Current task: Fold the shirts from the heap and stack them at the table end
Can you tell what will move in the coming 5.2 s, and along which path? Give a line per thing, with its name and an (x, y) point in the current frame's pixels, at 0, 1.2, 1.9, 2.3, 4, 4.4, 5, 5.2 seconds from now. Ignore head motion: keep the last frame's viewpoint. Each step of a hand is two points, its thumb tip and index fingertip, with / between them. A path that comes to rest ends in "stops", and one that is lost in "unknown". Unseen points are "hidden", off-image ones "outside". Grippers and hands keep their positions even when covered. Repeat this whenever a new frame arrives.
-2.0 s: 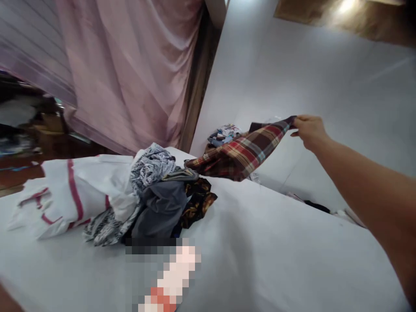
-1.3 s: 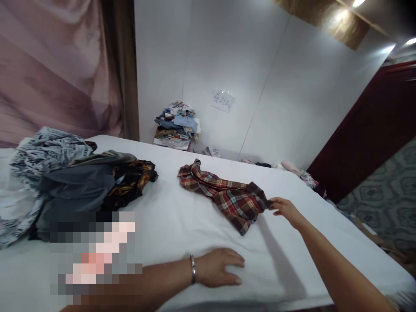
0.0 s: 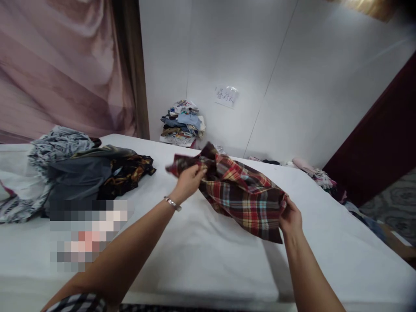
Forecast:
red and brown plaid shirt: (237, 191) (221, 217) (215, 227) (214, 230) (227, 163) (229, 173) (236, 206) (231, 211)
right hand: (283, 198)/(280, 196) (276, 185)/(272, 183) (258, 203)/(255, 206) (237, 213)/(235, 214) (329, 93)/(335, 79) (308, 185)/(313, 180) (305, 225)/(303, 215) (284, 209)/(281, 201)

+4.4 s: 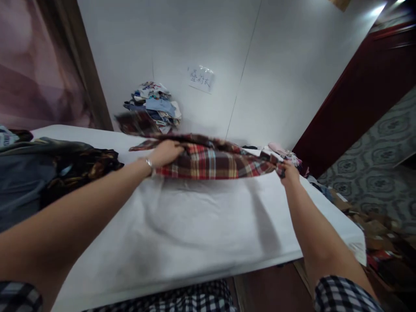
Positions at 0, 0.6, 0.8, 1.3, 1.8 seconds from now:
red and brown plaid shirt: (208, 160) (216, 192) (212, 196) (209, 202) (215, 189)
right hand: (278, 164)/(282, 160) (276, 199)/(275, 190) (260, 188)/(257, 181) (197, 175)/(196, 172) (234, 160)/(233, 159)

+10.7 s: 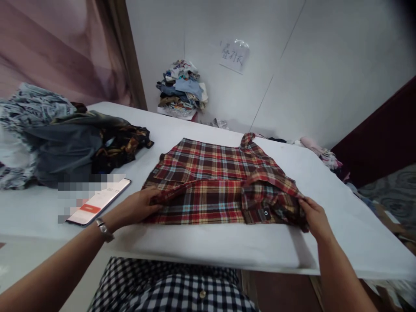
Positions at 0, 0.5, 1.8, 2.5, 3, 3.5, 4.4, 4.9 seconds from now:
red and brown plaid shirt: (218, 184) (212, 182) (206, 176) (218, 182) (217, 174) (212, 178) (216, 183) (210, 179)
left hand: (162, 202)/(167, 197) (159, 181)/(155, 177) (246, 182)/(243, 177) (252, 146)/(248, 142) (196, 192)/(204, 188) unknown
right hand: (296, 200)/(293, 197) (286, 205)/(283, 203) (293, 196)/(286, 187) (305, 197)/(300, 186) (296, 208)/(289, 199) (299, 206)/(294, 197) (281, 201)/(274, 190) (261, 205)/(257, 200)

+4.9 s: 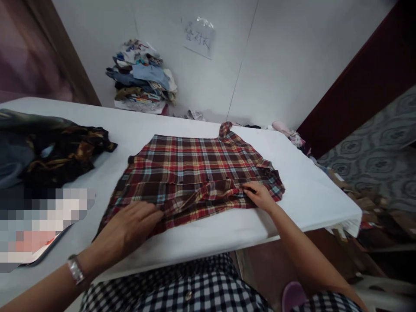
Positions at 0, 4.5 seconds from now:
right hand: (245, 191)/(241, 187) (273, 179)/(273, 172)

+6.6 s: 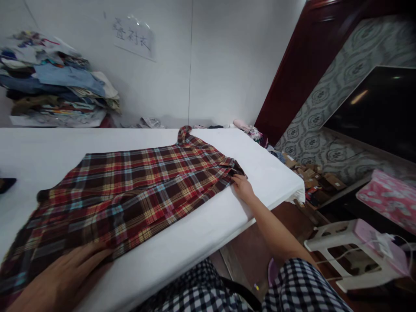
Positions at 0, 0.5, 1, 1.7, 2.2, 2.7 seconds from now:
red and brown plaid shirt: (136, 191) (137, 190) (150, 190) (150, 195) (148, 195) (157, 192)
right hand: (234, 183)/(229, 179) (245, 185)/(241, 187) (224, 186)/(219, 185) (225, 190)/(222, 191) (216, 181)/(212, 182) (185, 175)/(186, 177)

